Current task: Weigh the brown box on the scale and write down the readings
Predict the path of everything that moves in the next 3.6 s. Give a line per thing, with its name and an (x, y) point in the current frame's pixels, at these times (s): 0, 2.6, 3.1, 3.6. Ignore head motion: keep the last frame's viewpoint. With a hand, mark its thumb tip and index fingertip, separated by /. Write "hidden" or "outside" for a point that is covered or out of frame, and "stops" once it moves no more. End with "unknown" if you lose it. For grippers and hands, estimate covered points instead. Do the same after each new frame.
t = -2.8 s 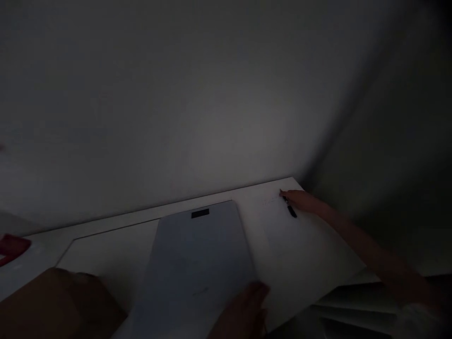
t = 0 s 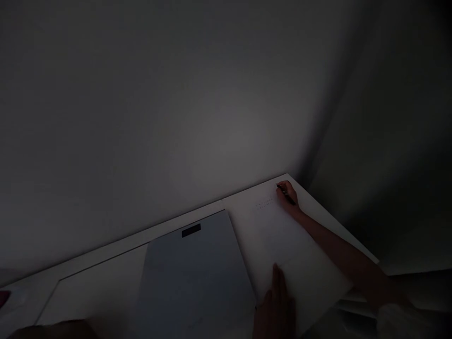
brown cardboard box: (55, 331) (55, 331) outside (149, 300)
black pen: (286, 195) (281, 208) stops
right hand: (279, 188)/(277, 186) (213, 231)/(202, 216) outside outside/(209, 274)

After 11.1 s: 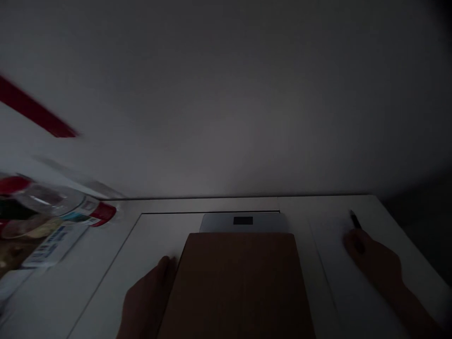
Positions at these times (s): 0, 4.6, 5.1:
black pen: (357, 223) (361, 235) (371, 227)
right hand: (344, 238)/(350, 243) (366, 235)/(358, 230) (354, 217)/(354, 208)

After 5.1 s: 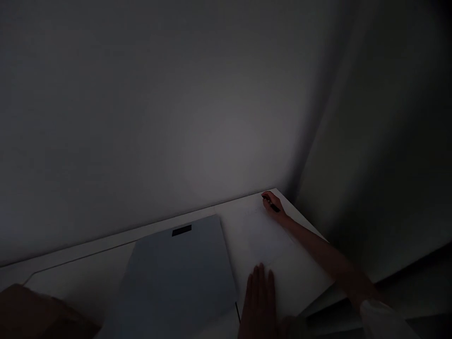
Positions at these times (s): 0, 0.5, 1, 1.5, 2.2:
black pen: (271, 204) (277, 199) (275, 200) (275, 200) (278, 215)
left hand: (282, 313)/(273, 273) (279, 312)/(272, 272) (281, 312)/(273, 273) (279, 311)/(272, 273) (285, 325)/(275, 277)
right hand: (260, 201)/(261, 197) (260, 200)/(262, 199) (259, 201)/(261, 200) (260, 200)/(262, 200) (274, 204)/(267, 201)

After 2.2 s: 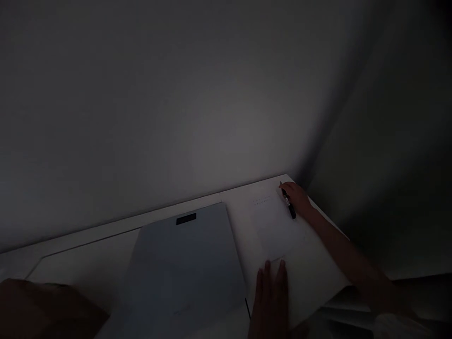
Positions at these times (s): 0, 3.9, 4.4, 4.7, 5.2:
brown cardboard box: (46, 312) (179, 272) (182, 287) stops
left hand: (294, 315)/(286, 271) outside/(85, 318) (95, 259)/(87, 285) (109, 265)/(104, 289) (111, 259)/(104, 286)
right hand: (286, 192)/(277, 188) (257, 297)/(237, 262) (254, 202)/(258, 208) (254, 214)/(260, 220) (254, 215)/(259, 220)

